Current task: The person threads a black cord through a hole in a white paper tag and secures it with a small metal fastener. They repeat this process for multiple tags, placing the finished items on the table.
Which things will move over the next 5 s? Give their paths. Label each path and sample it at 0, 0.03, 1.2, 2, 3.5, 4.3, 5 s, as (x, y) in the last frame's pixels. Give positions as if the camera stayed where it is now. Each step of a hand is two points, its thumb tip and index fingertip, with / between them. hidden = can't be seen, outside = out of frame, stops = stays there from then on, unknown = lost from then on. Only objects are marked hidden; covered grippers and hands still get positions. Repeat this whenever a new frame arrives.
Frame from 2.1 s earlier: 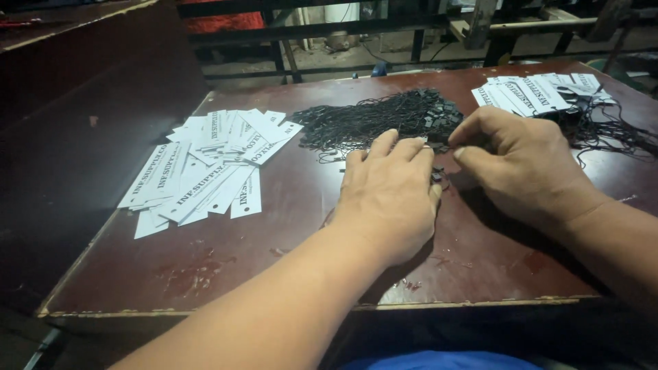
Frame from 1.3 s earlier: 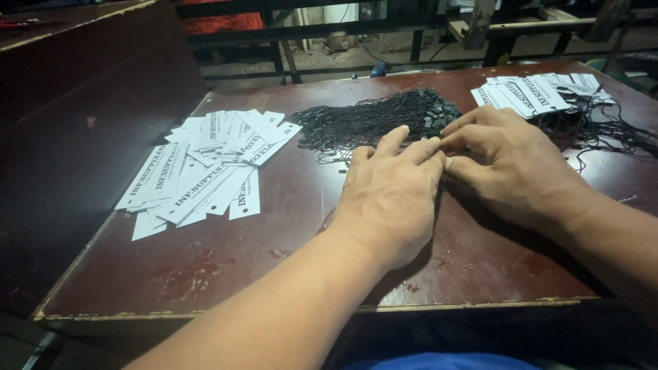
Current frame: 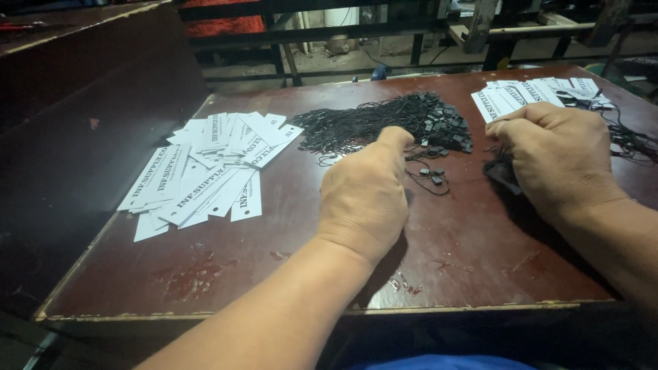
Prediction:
black cord with small fastener: (496, 154) (496, 153) (496, 153) hidden (432, 162) (451, 172) (471, 172)
left hand: (385, 176)/(408, 146) (389, 169)/(406, 148) (377, 170)/(400, 164) (432, 171)/(411, 178) (428, 168)/(408, 187) (424, 169)/(418, 175) (408, 169)/(412, 169)
right hand: (494, 127)/(488, 134) (496, 127)/(488, 132) (495, 121)/(489, 127) (430, 170)/(431, 138) (428, 192)/(439, 177) (432, 174)/(429, 184) (476, 135)/(456, 141)

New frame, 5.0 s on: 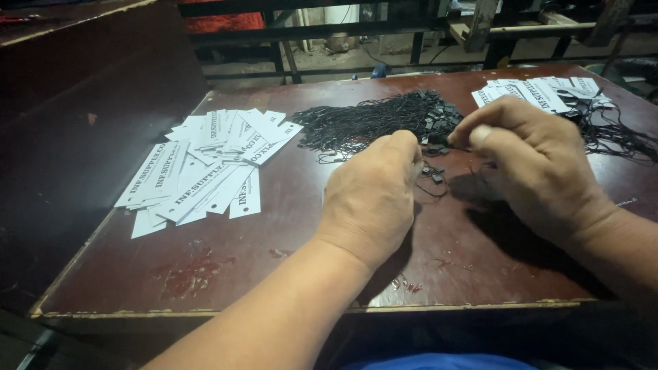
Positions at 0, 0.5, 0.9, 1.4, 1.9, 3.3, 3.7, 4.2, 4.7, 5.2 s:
black cord with small fastener: (472, 171) (433, 176) (432, 171) (437, 153) (437, 154) (441, 152) (440, 151) (439, 152) (422, 172) (424, 172)
white printed paper tag: hidden hidden hidden hidden hidden (254, 134) (255, 127) (279, 117) (375, 153) (387, 158)
left hand: (409, 167)/(412, 168) (427, 167)/(409, 178) (428, 165)/(407, 187) (356, 165)/(355, 168) (296, 161)/(267, 148) (253, 149)/(230, 150) (230, 137)/(225, 142) (253, 132)/(241, 139) (308, 153)/(311, 172) (314, 135)/(319, 181)
right hand: (477, 134)/(457, 140) (429, 185)/(435, 175) (425, 177)/(441, 178) (440, 158)/(446, 170) (440, 157)/(447, 171) (442, 155)/(448, 170) (442, 154)/(447, 171) (442, 155)/(446, 169) (428, 185)/(434, 185) (442, 179)/(450, 179)

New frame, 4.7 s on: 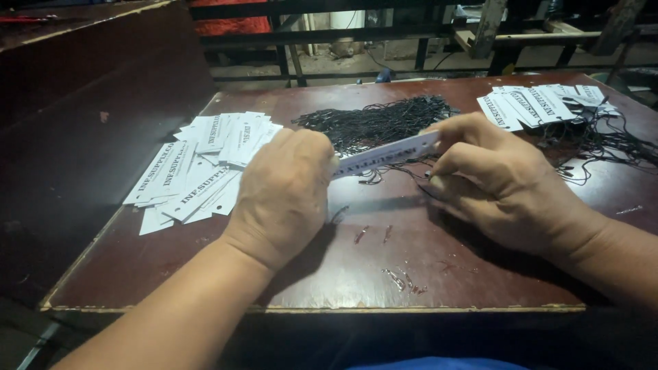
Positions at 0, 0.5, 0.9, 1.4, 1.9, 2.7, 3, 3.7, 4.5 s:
white printed paper tag: (382, 156) (395, 162) (385, 208) (383, 210) (407, 211) stops
left hand: (317, 155)/(319, 174) (324, 138)/(328, 183) (422, 173)/(408, 181) (401, 171)/(416, 158) (428, 162)/(439, 156) (433, 161)/(437, 171) stops
right hand: (434, 189)/(441, 189) (448, 183)/(457, 184) (424, 194)/(422, 190) (428, 181)/(435, 179) (429, 176)/(438, 178) (432, 180)/(443, 183) (431, 180)/(439, 183) (430, 181)/(446, 187) (434, 176)/(441, 183)

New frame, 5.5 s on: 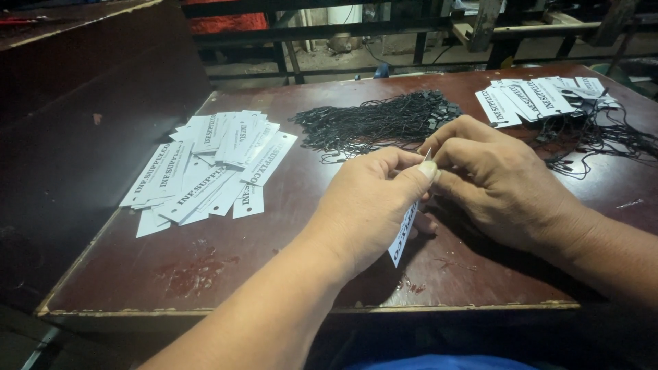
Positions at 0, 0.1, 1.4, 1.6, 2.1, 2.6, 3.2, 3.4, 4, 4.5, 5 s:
right hand: (428, 175)/(438, 183) (427, 176)/(433, 181) (436, 166)/(445, 180) (439, 166)/(444, 179) (434, 170)/(444, 182) (435, 175)/(440, 187) (431, 182)/(437, 191) (432, 177)/(439, 185) (432, 175)/(438, 184) (432, 176)/(440, 187) (429, 188)/(439, 198)

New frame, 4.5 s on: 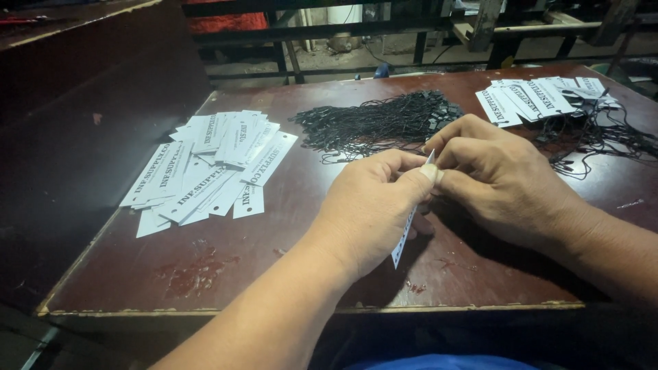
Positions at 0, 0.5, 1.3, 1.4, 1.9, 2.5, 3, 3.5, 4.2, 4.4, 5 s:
right hand: (433, 176)/(441, 187) (430, 188)/(440, 198) (443, 165)/(444, 180) (445, 164)/(448, 179) (443, 162)/(439, 160) (441, 160)/(436, 164) (443, 155)/(441, 169) (446, 158)/(448, 169) (434, 177)/(439, 185) (435, 172)/(438, 181) (428, 190)/(434, 196)

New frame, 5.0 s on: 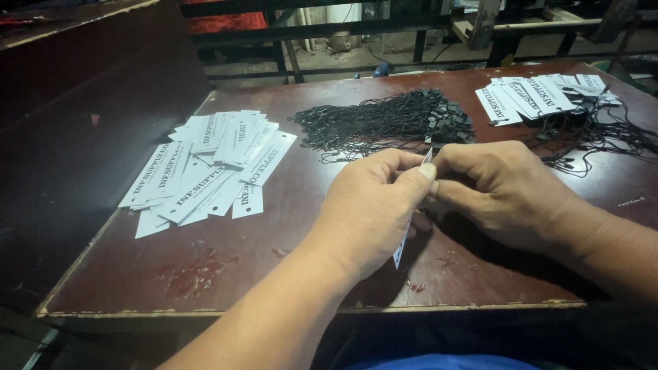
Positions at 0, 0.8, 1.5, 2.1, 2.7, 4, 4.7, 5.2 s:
white printed paper tag: (412, 214) (412, 215) (411, 213) (411, 215) (411, 214) (411, 214) (412, 214) (427, 234)
left hand: (431, 169)/(440, 179) (434, 168)/(442, 178) (431, 168)/(438, 175) (433, 169)/(440, 178) (433, 169)/(441, 176) (433, 170)/(438, 177) (435, 168)/(442, 180) (421, 178)/(417, 194)
right hand: (428, 189)/(433, 195) (432, 172)/(435, 183) (435, 179)/(436, 187) (435, 173)/(434, 181) (432, 174)/(435, 183) (429, 176)/(439, 177) (434, 171)/(440, 174) (424, 193)/(424, 189)

